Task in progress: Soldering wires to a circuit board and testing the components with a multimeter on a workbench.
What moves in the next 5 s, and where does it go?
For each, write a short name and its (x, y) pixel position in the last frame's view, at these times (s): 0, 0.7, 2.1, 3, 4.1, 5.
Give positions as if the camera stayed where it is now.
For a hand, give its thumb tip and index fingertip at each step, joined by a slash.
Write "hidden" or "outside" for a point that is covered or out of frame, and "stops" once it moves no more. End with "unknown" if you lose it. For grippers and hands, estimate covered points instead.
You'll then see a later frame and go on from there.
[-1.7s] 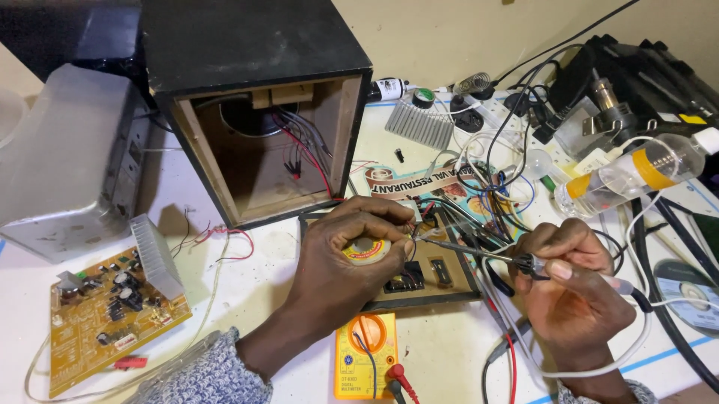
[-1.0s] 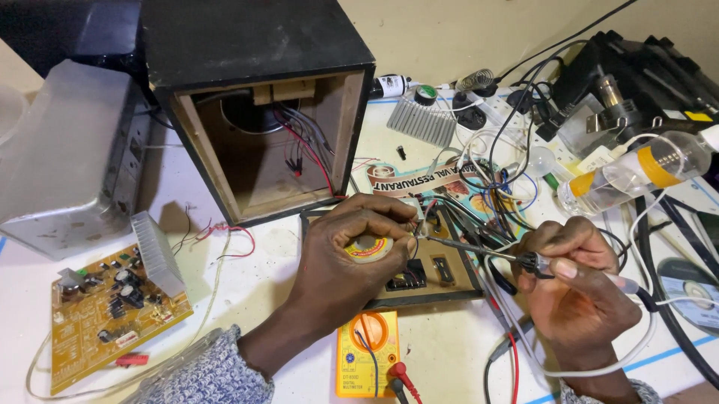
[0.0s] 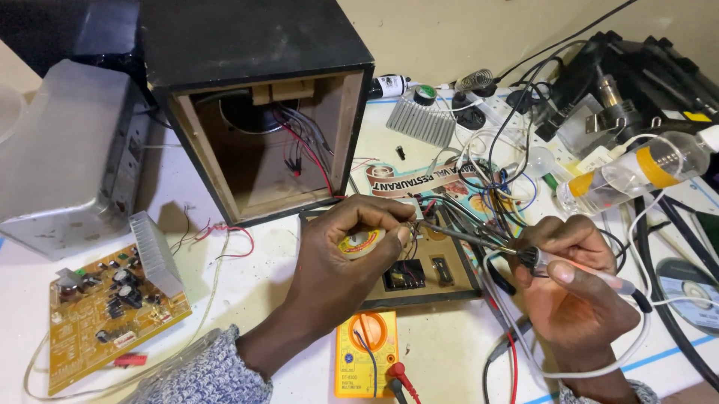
soldering iron with translucent handle: (555, 265) (553, 266) (553, 266) (556, 266) (552, 267) (539, 228)
right hand: (557, 270)/(553, 256) (556, 272)/(550, 257) (556, 273)/(550, 258) (561, 271)/(557, 260) (558, 271)/(549, 260) (565, 213)/(538, 201)

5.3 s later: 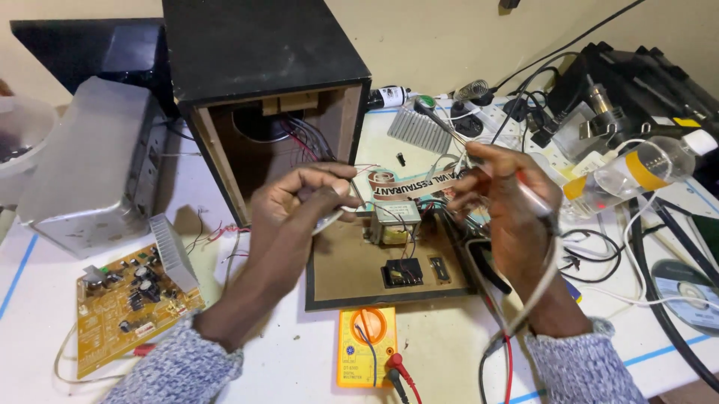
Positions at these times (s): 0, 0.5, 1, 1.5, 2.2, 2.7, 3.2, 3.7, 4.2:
soldering iron with translucent handle: (506, 176) (440, 200) (478, 184) (482, 198) (464, 256) (476, 249) (488, 242) (436, 170) (444, 201)
solder spool with yellow label: (319, 213) (292, 242) (276, 249) stops
left hand: (343, 186)/(348, 190) (317, 226)/(308, 211) (409, 249)/(411, 227) (411, 258)/(411, 245) (408, 273)/(417, 274) (408, 275)/(413, 276) (380, 234)/(388, 216) (396, 241)/(399, 246) (407, 256)/(399, 270)
right hand: (501, 167)/(469, 152) (398, 244)/(413, 190) (432, 218)/(457, 169) (437, 227)/(454, 188) (425, 280)/(441, 249) (442, 277)/(455, 239) (446, 265)/(465, 230) (395, 203)/(406, 163) (394, 225)/(423, 196)

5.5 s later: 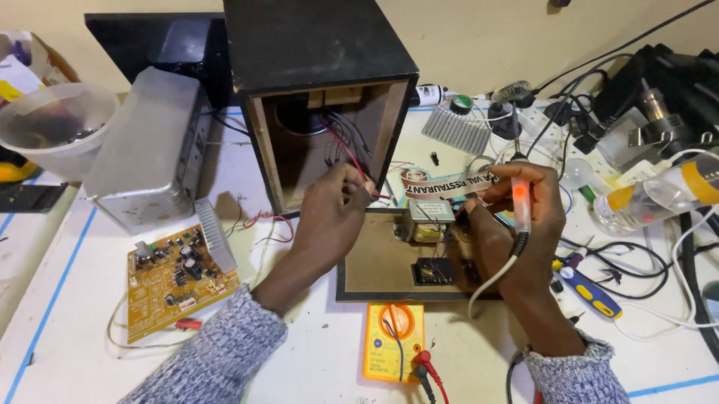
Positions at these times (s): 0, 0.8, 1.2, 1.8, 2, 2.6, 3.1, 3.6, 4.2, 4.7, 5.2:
soldering iron with translucent handle: (520, 186) (458, 208) (485, 197) (430, 225) (439, 226) (443, 225) (447, 221) (443, 209) (446, 218) (556, 146) (530, 118)
speaker back panel with transformer: (418, 251) (418, 251) (418, 251) (418, 251) (418, 251) (418, 251) (418, 251) (418, 251) (418, 251) (438, 249) (432, 235)
red and black speaker wire: (355, 163) (365, 162) (386, 156) (356, 156) (356, 157) (360, 161) (366, 161) (367, 160) (369, 159) (371, 161) (354, 168)
left hand: (368, 187)/(366, 191) (393, 200)/(385, 189) (336, 190)/(341, 161) (384, 182)/(387, 185) (345, 158)/(365, 176) (353, 177)/(359, 169) (357, 183)/(358, 178) (338, 177)/(342, 162) (405, 212)/(408, 205) (399, 220)/(403, 218) (369, 228)/(374, 205)
right hand: (471, 199)/(498, 171) (418, 219)/(433, 198) (446, 203)/(466, 188) (409, 231)/(404, 216) (407, 229)/(414, 217) (409, 230)/(422, 216) (420, 226)/(421, 210) (424, 217)/(424, 198) (422, 227)/(423, 209) (540, 141)/(546, 138) (523, 116)/(521, 108)

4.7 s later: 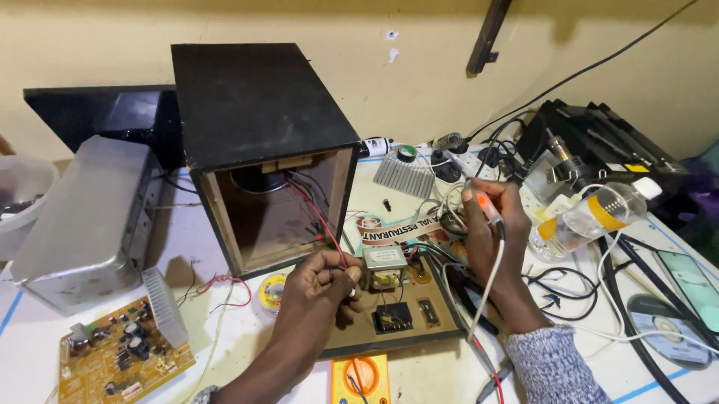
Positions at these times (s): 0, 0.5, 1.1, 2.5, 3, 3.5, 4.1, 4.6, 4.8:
soldering iron with translucent handle: (481, 198) (461, 170) stops
speaker back panel with transformer: (388, 305) (384, 291) (365, 306) stops
red and black speaker wire: (324, 221) (308, 229) (298, 240) (308, 230) (308, 230) (308, 230) (314, 220) (304, 232) (297, 230)
gray probe with red lead: (484, 358) (484, 358) (484, 358) (436, 338) (270, 296) (258, 312) (259, 302) (265, 305) (267, 302)
gray probe with black lead: (500, 375) (500, 375) (500, 375) (473, 334) (343, 387) (346, 261) (341, 262) (337, 272) (330, 275)
left hand: (356, 274)/(359, 271) (327, 286)/(330, 261) (310, 298)/(314, 282) (355, 362)/(344, 312) (266, 294)/(268, 271) (277, 311)/(304, 282) (291, 291)/(302, 284) (297, 297)/(308, 294) (298, 296)/(306, 296)
right hand: (470, 192)/(475, 188) (456, 168)/(454, 160) (494, 249)/(502, 212) (490, 383)/(474, 348) outside/(353, 344) (361, 292)/(342, 261) (326, 270)/(329, 261) (325, 288)/(330, 267) (327, 294)/(326, 269)

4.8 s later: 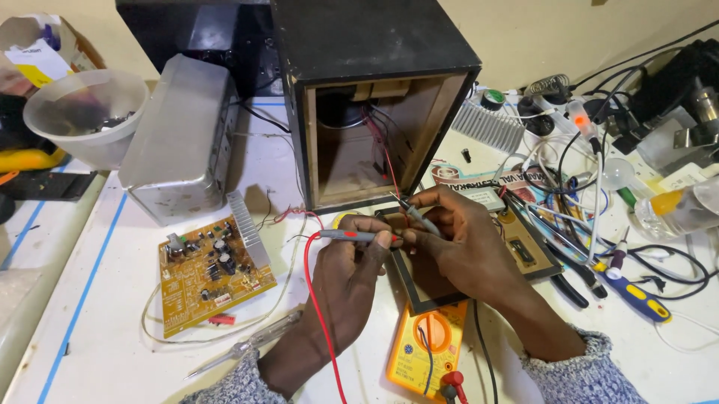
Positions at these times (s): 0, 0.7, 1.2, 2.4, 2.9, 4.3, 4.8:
red and black speaker wire: (390, 165) (404, 176) (412, 177) (404, 177) (401, 173) (405, 180) (404, 180)
gray probe with red lead: (355, 236) (368, 235) (374, 227) (386, 220) stops
gray probe with black lead: (420, 218) (426, 230) (431, 233) (438, 231) (442, 228) (463, 265) (471, 216)
left hand: (386, 234)/(389, 236) (396, 234)/(399, 233) (402, 227)/(401, 222) (412, 226)/(407, 231) (413, 232)/(390, 251) (412, 230)/(402, 240) (411, 229)/(400, 243)
right hand: (406, 237)/(407, 212) (418, 243)/(415, 243) (431, 239)/(417, 232) (435, 242)/(424, 238) (438, 230)/(432, 215) (456, 238)/(428, 234) (438, 233)/(441, 228)

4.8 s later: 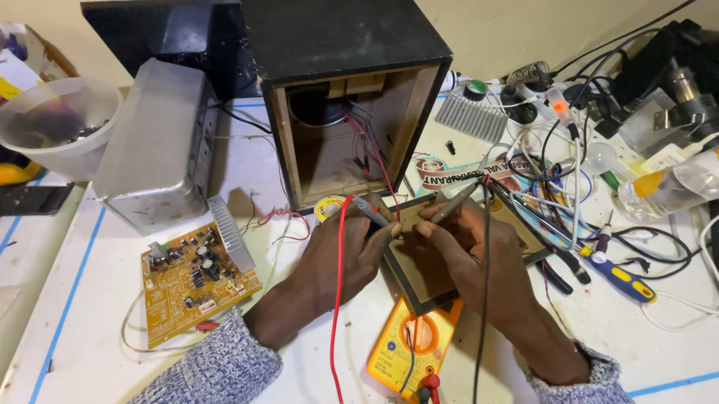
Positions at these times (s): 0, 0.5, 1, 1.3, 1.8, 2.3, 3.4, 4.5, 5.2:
red and black speaker wire: (385, 174) (385, 173) (385, 173) (384, 173) (386, 169) (407, 164) (407, 164) (386, 162) (383, 170)
gray probe with red lead: (372, 213) (372, 213) (372, 214) (371, 214) (368, 222) (354, 225) (355, 298) hidden hidden
gray probe with black lead: (452, 206) (443, 205) (437, 204) (436, 204) (468, 266) hidden (602, 368) (582, 328) hidden
yellow digital multimeter: (413, 347) (413, 347) (413, 347) (413, 347) (413, 347) (416, 355) (636, 334) (588, 345) (588, 345)
black-handled pliers: (556, 258) (556, 258) (556, 258) (556, 258) (556, 258) (556, 258) (556, 258) (685, 209) (454, 237)
left hand: (395, 223)/(385, 238) (393, 225)/(391, 234) (398, 226)/(386, 244) (394, 227)/(383, 244) (395, 227)/(388, 239) (390, 225)/(387, 232) (355, 271)/(370, 259) (397, 232)/(404, 220) (409, 247)/(397, 213)
right hand: (422, 226)/(424, 220) (419, 221)/(421, 212) (422, 225)/(422, 211) (417, 224)/(419, 207) (426, 262)/(422, 253) (425, 381)/(398, 327) (634, 368)/(603, 326) (713, 225)/(717, 230) (458, 253)/(477, 248)

